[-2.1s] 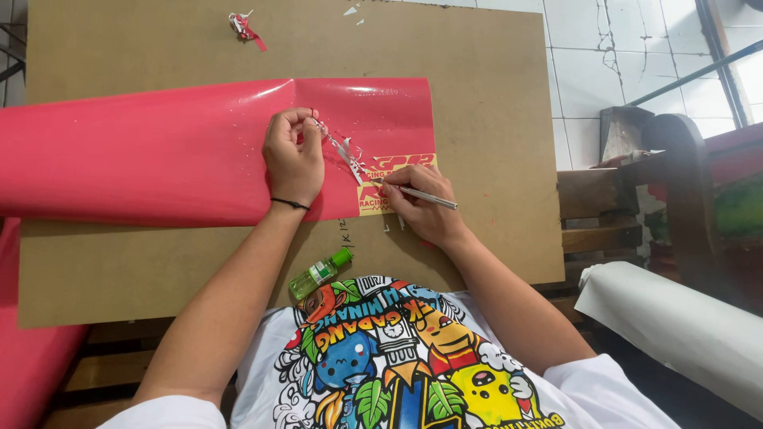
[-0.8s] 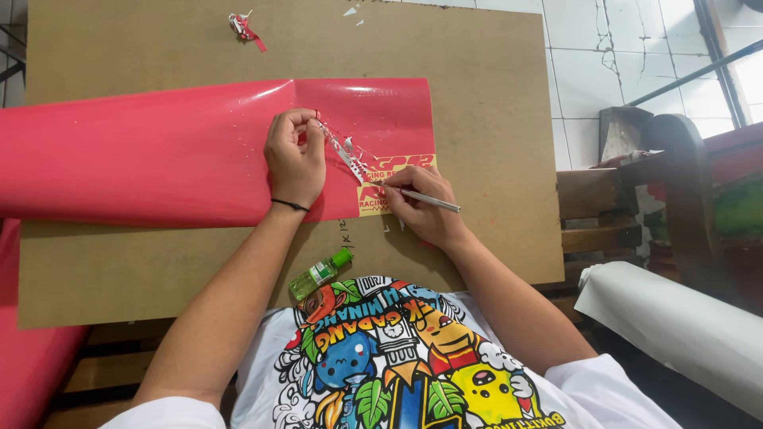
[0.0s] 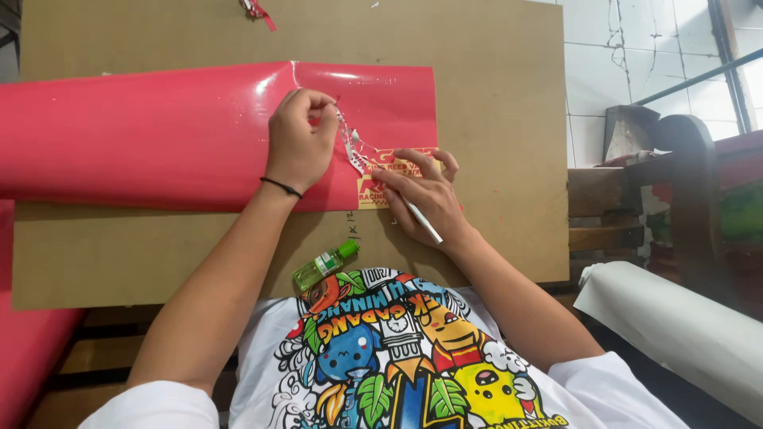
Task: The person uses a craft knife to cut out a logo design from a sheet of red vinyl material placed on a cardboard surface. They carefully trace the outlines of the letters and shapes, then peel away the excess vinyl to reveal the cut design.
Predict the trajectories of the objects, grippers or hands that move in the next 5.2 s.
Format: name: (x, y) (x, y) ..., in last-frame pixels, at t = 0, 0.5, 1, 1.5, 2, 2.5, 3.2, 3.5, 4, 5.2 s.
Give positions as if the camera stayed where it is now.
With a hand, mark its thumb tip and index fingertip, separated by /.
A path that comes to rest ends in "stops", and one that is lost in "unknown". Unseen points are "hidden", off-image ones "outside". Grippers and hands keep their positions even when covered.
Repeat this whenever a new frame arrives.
silver craft knife: (416, 214) (469, 189) (466, 177) (457, 183) (448, 186) (447, 185) (446, 185) (459, 180) (421, 158) (431, 137)
red vinyl sheet with cut logos: (203, 138) (214, 163) (219, 161) (224, 162) (226, 163) (226, 162) (224, 160) (228, 158) (193, 165) (193, 165)
thin strip of excess vinyl: (352, 143) (372, 156) (366, 152) (361, 150) (354, 146) (348, 141) (335, 123) (348, 114) (360, 110) (374, 99)
left hand: (329, 110)/(330, 108) (344, 128)/(346, 126) (327, 130)/(330, 131) (317, 126)/(319, 126) (315, 123)/(319, 120) (309, 117)/(311, 112) (301, 105)/(303, 103) (319, 97)/(324, 96) (340, 98)/(346, 94) (361, 103)/(349, 87)
right hand: (389, 192)/(375, 177) (435, 157)/(425, 141) (436, 159)/(434, 151) (418, 174)/(418, 165) (410, 181)/(409, 174) (409, 182)/(407, 175) (409, 179)/(407, 170) (424, 163)/(416, 154) (387, 142)/(382, 134) (396, 118)/(384, 112)

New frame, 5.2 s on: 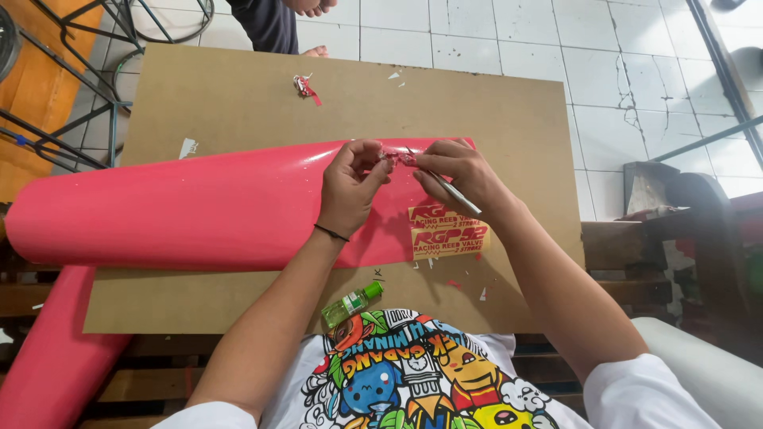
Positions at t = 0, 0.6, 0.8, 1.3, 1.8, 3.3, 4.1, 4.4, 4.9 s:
silver craft knife: (448, 187) (420, 170) (425, 169) (425, 162) (414, 166) (510, 191) (423, 135) (393, 124) (331, 92)
thin strip of excess vinyl: (399, 156) (389, 143) (390, 138) (393, 136) (390, 135) hidden hidden hidden hidden
left hand: (388, 159)/(379, 146) (379, 146)/(387, 135) (381, 143)/(378, 130) (377, 141)/(381, 132) (389, 136)/(384, 131) (299, 78)/(302, 60) (380, 122)/(359, 86) (355, 124)/(336, 87) (284, 117)/(287, 115)
right hand: (418, 172)/(408, 167) (400, 144)/(393, 139) (402, 141)/(394, 135) (398, 142)/(391, 134) (391, 159)/(389, 124) (496, 172)/(503, 152) (389, 116)/(397, 108) (370, 105)/(368, 104) (333, 92)/(321, 88)

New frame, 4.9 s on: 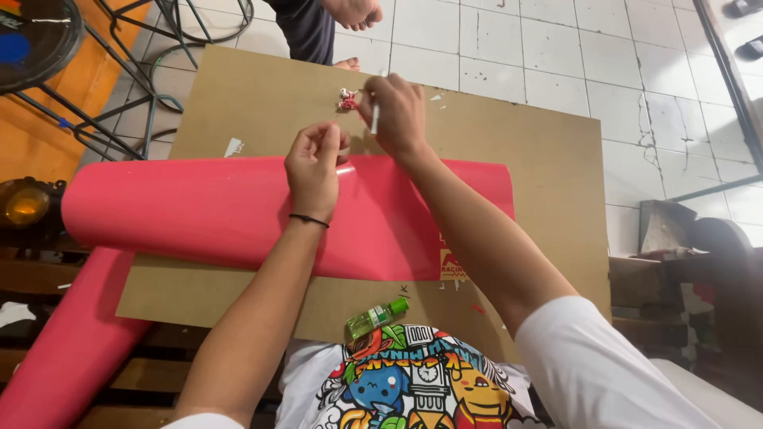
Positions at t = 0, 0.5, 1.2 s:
silver craft knife: (377, 110) (370, 103) (407, 119)
left hand: (334, 130)/(336, 128) (297, 126)/(313, 143) (359, 106)/(369, 106)
right hand: (378, 109)/(369, 105) (362, 101)/(356, 90) (376, 113)/(378, 101)

